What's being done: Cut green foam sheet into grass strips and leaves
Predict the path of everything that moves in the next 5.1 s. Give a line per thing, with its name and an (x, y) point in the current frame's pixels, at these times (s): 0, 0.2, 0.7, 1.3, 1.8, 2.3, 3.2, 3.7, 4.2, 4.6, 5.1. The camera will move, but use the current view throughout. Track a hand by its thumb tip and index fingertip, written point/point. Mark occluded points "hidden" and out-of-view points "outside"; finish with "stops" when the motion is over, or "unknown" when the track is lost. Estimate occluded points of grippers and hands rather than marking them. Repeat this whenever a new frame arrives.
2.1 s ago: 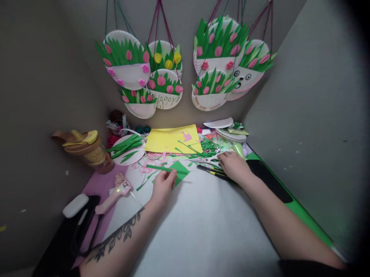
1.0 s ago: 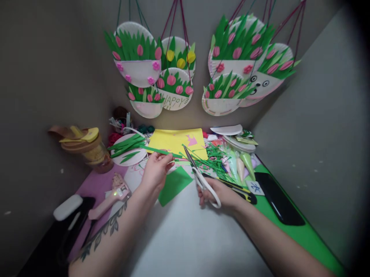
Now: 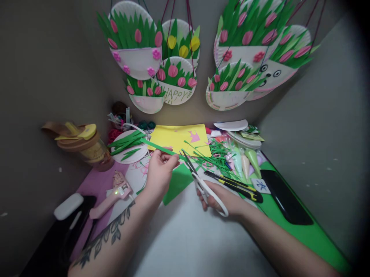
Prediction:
narrow green foam strip: (165, 151) (165, 151) (165, 150) (165, 151) (166, 151) (166, 151) (168, 150) (170, 149) (172, 148) (175, 149) (177, 149)
left hand: (180, 154)/(171, 151) (180, 155)/(171, 152) (180, 155)/(172, 152) (180, 155)/(172, 152) (180, 155)/(172, 152) (180, 155)/(172, 152) (180, 154)/(169, 154) (180, 154)/(170, 153) (183, 155)/(179, 162) (185, 158)/(181, 165) (187, 159)/(183, 166)
right hand: (202, 206)/(201, 196) (202, 207)/(201, 196) (201, 206)/(200, 196) (201, 205)/(200, 196) (201, 205)/(200, 196) (201, 202)/(201, 196) (203, 200)/(202, 197) (205, 199)/(205, 198) (206, 200)/(206, 196) (208, 202)/(204, 195) (209, 202)/(204, 195)

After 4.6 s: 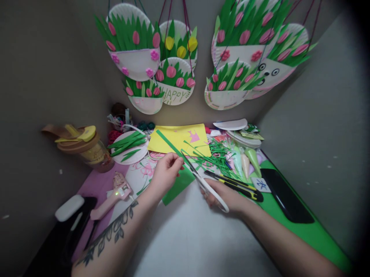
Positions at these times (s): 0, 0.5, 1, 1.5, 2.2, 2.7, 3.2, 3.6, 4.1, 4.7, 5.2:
narrow green foam strip: (174, 149) (176, 150) (177, 150) (177, 153) (179, 153) (178, 155) (181, 157) (181, 157) (180, 158) (183, 160) (183, 161)

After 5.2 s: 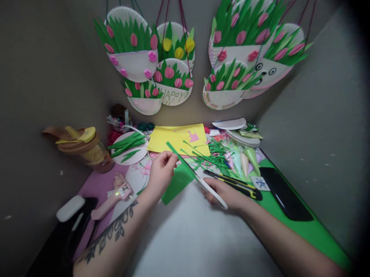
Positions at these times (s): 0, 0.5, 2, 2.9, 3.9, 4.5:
white-handled scissors: (200, 179) (201, 180) (200, 180) (200, 179) (203, 179) (210, 165)
narrow green foam strip: (182, 161) (185, 163) (187, 166) (189, 172) (189, 176) (190, 175)
left hand: (178, 155)/(175, 160) (180, 158)/(178, 164) (179, 157)/(178, 164) (180, 159)/(178, 165) stops
right hand: (209, 201)/(207, 195) (209, 200)/(207, 195) (209, 201)/(207, 195) (209, 201)/(207, 195) (209, 198)/(210, 191) (222, 169)/(219, 162)

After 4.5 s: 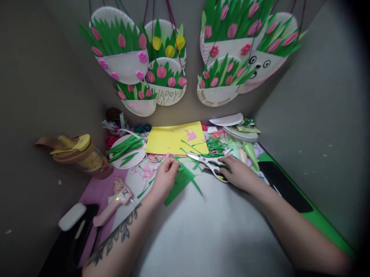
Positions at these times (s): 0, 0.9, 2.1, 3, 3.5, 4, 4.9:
narrow green foam strip: (188, 176) (176, 164) (180, 165) (172, 162) (173, 162) (172, 162) (177, 163)
left hand: (179, 163)/(177, 168) (166, 156)/(162, 163) (186, 165)/(182, 161) (173, 159)/(170, 154) (168, 153)/(163, 151) (174, 157)/(164, 166) (179, 164)/(176, 173)
right hand: (221, 167)/(218, 160) (186, 172)/(187, 176) (186, 171)/(183, 172) (179, 171)/(182, 174) (180, 170)/(185, 174) (180, 170)/(181, 173) (177, 168)/(178, 172)

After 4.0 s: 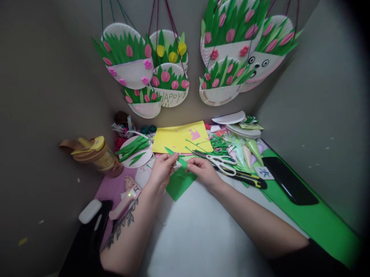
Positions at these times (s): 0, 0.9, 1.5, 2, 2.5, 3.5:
narrow green foam strip: (179, 158) (184, 159) (171, 152) (179, 154) (187, 159) (145, 142)
left hand: (181, 153)/(172, 162) (186, 160)/(183, 169) (169, 149)/(165, 157) (190, 159)/(184, 166) (187, 155)/(181, 161) (190, 204)/(183, 193)
right hand: (186, 166)/(188, 169) (184, 164)/(185, 167) (188, 162)/(187, 160) (190, 163)/(189, 167) (193, 162)/(190, 164) (149, 140)/(150, 138)

